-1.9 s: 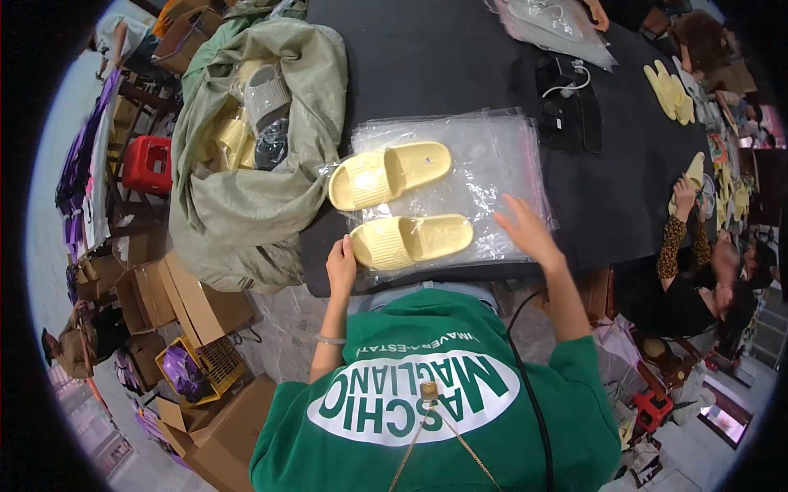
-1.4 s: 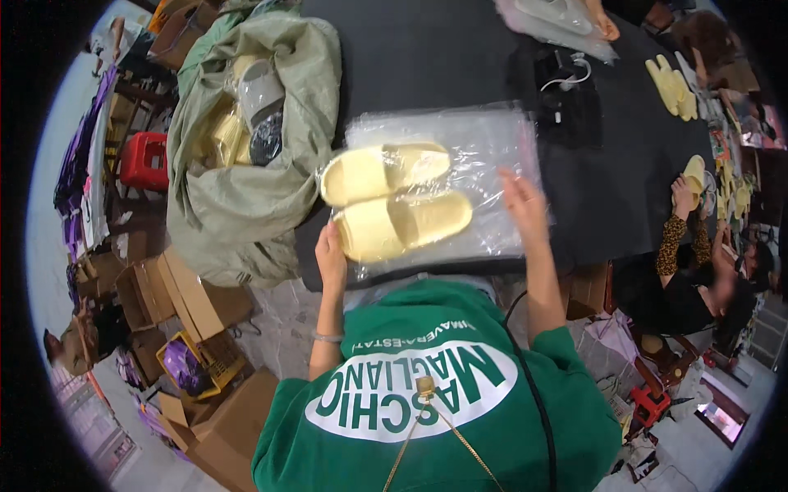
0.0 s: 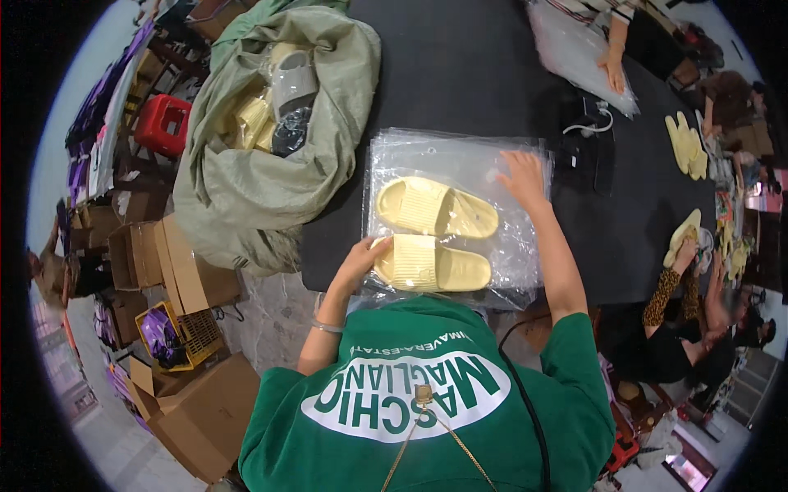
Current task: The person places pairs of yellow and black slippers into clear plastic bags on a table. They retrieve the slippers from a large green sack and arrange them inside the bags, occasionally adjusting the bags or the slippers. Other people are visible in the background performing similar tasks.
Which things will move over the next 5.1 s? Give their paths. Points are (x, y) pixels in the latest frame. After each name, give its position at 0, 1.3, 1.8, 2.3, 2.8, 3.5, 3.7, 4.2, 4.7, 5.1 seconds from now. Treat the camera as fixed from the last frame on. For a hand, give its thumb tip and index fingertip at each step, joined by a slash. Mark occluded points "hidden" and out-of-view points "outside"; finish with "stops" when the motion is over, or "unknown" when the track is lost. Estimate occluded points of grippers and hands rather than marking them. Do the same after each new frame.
pair of yellow slippers: (433, 235) (435, 220) (435, 220) (435, 220) (437, 208) (503, 231) (502, 219) (614, 216) (440, 232) (486, 225)
clear plastic bag: (449, 234) (460, 223) (475, 229) (456, 218) (463, 214) (455, 218) (463, 213) stops
left hand: (389, 241)/(386, 243) (364, 237)/(370, 249) (366, 238)/(367, 244) (372, 252)/(369, 252) (373, 250)/(367, 254) (369, 246)/(358, 244) (395, 245)/(383, 214) (414, 257)/(406, 217) (406, 232)/(408, 208) (410, 210)/(390, 184)
right hand: (500, 172)/(502, 160) (539, 227)/(541, 239) (532, 193)/(522, 198) (488, 246)/(484, 222) (435, 218)/(428, 201) (509, 241)/(504, 235) (506, 227)/(502, 219) (610, 225)/(609, 209) (447, 238)/(444, 222) (485, 224)/(494, 212)

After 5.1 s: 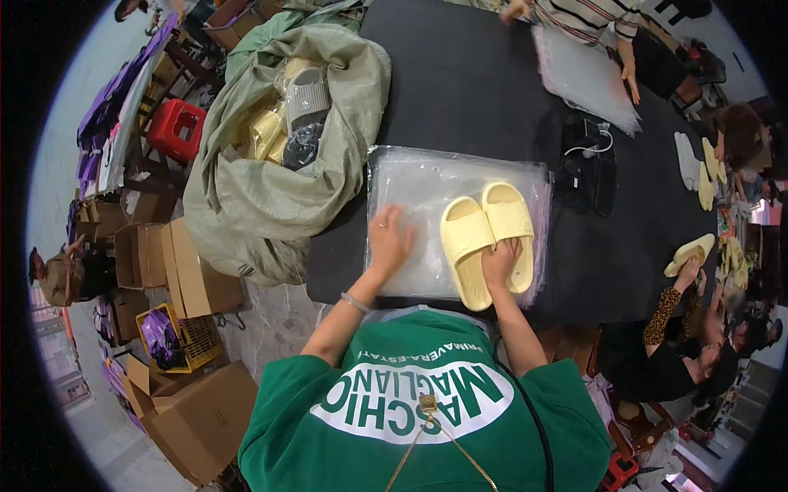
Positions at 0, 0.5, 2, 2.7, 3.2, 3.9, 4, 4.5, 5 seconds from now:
pair of yellow slippers: (488, 242) (485, 241) (470, 254) (486, 244) (485, 245) (510, 244) (508, 243) (431, 232) (483, 189)
left hand: (414, 226)/(396, 200) (376, 154)/(371, 157) (401, 253)/(393, 228) stops
right hand: (487, 242)/(496, 230) (484, 243)/(493, 231) (472, 255)/(478, 242) (485, 248)/(496, 236) (483, 250)/(496, 235) (510, 245)/(521, 237) (510, 242)/(519, 233) (430, 239)/(434, 231) (481, 189)/(488, 182)

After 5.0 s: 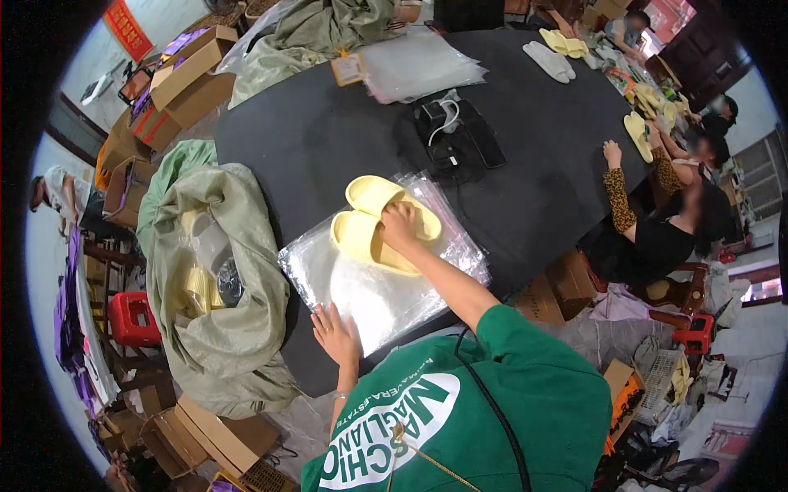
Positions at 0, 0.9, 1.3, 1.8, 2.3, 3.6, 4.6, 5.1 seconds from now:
pair of yellow slippers: (384, 224) (573, 129) (573, 129) (573, 129) hidden hidden hidden hidden
clear plastic bag: (382, 271) (382, 271) (382, 271) (352, 269) hidden hidden hidden hidden
stack of clear plastic bags: (384, 263) (384, 263) (375, 268) (381, 270) (384, 269) (374, 292) (370, 273) (373, 281)
left hand: (350, 319)/(330, 305) (350, 320)/(331, 306) (324, 319)/(302, 313) (333, 307)/(307, 304) (328, 287)/(328, 289) (283, 333)/(276, 324) (309, 307)/(294, 301) (324, 313)/(301, 306)
right hand: (380, 226)/(382, 216) (488, 188)/(485, 178) (449, 251)/(474, 231) (451, 253)/(470, 234) (450, 246)/(469, 229) (446, 238)/(442, 229) (357, 207)/(350, 190) (357, 228)/(348, 211)

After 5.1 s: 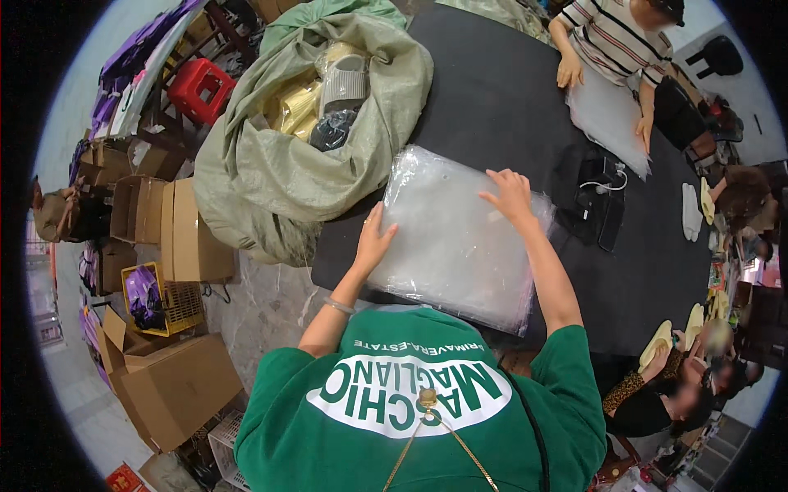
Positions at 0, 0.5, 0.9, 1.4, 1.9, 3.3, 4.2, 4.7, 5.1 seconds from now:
pair of black slippers: (332, 130) (332, 130) (332, 130) (332, 130) (332, 130) (337, 129) (410, 182) (451, 248) (451, 248)
clear plastic bag: hidden hidden hidden (332, 130) (332, 130) (338, 130) (427, 180) (463, 251) (462, 255)
left hand: (395, 226)/(380, 202) (391, 225)/(385, 196) (391, 213)/(380, 195) (388, 215)/(377, 203) (392, 230)/(377, 215) (329, 127)/(325, 121) (317, 156)/(342, 151) (373, 245)/(368, 237) (366, 247)/(361, 239)
right hand: (485, 190)/(490, 172) (484, 182)/(485, 167) (480, 180)/(483, 170) (480, 184)/(483, 171) (469, 185)/(471, 172) (434, 252)/(429, 234) (521, 196)/(503, 185) (551, 263)/(544, 261) (526, 278)/(512, 283)

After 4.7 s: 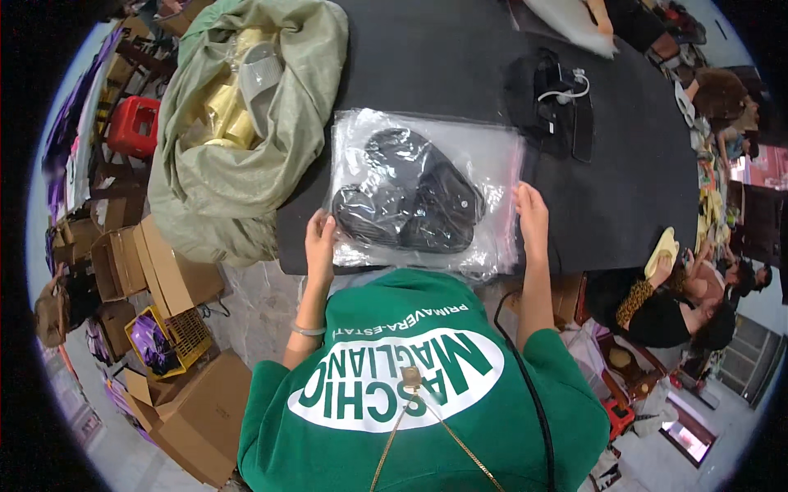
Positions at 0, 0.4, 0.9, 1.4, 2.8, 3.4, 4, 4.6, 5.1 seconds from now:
pair of black slippers: (412, 197) (412, 196) (421, 172) (423, 170) (418, 175) (426, 177) (461, 183) (630, 159) (407, 193)
clear plastic bag: (425, 197) (425, 201) (433, 181) (436, 187) (428, 186) stops
left hand: (329, 218)/(324, 210) (324, 221)/(318, 214) (337, 234)/(327, 218) (337, 234)/(337, 237) (338, 231)/(335, 229) (336, 242)/(328, 233) (378, 220)/(362, 187) (388, 230)/(372, 189) (376, 227)/(373, 207)
right hand: (524, 188)/(517, 187) (500, 210)/(487, 217) (572, 165)/(532, 151) (537, 196)/(525, 195) (451, 199)/(448, 175) (430, 193)/(437, 175) (462, 198)/(469, 188) (632, 193)/(642, 184) (392, 195)/(404, 183)

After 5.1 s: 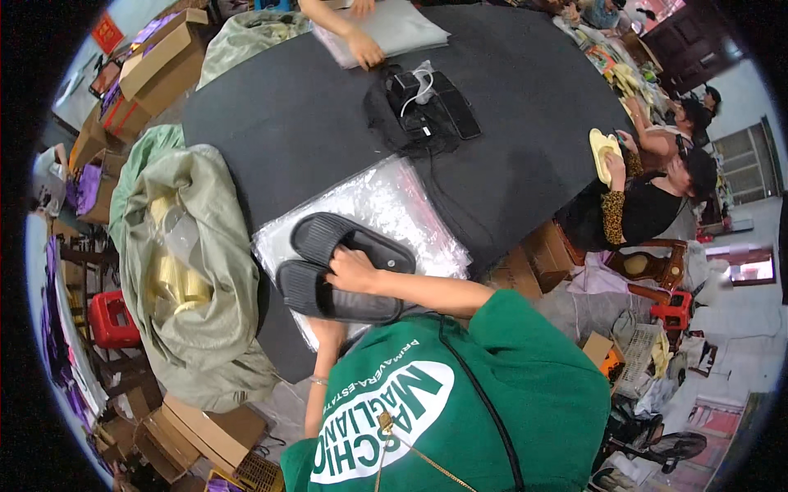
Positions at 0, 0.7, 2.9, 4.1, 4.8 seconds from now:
pair of black slippers: (342, 268) (375, 224) (370, 219) (394, 225) (402, 217)
left hand: (341, 308)/(329, 293) (326, 276)/(308, 258) (308, 278)/(287, 267) unknown
right hand: (329, 278)/(334, 262) (366, 227)/(380, 214) (367, 217)/(378, 208) (394, 225)/(404, 222) (401, 215)/(414, 206)

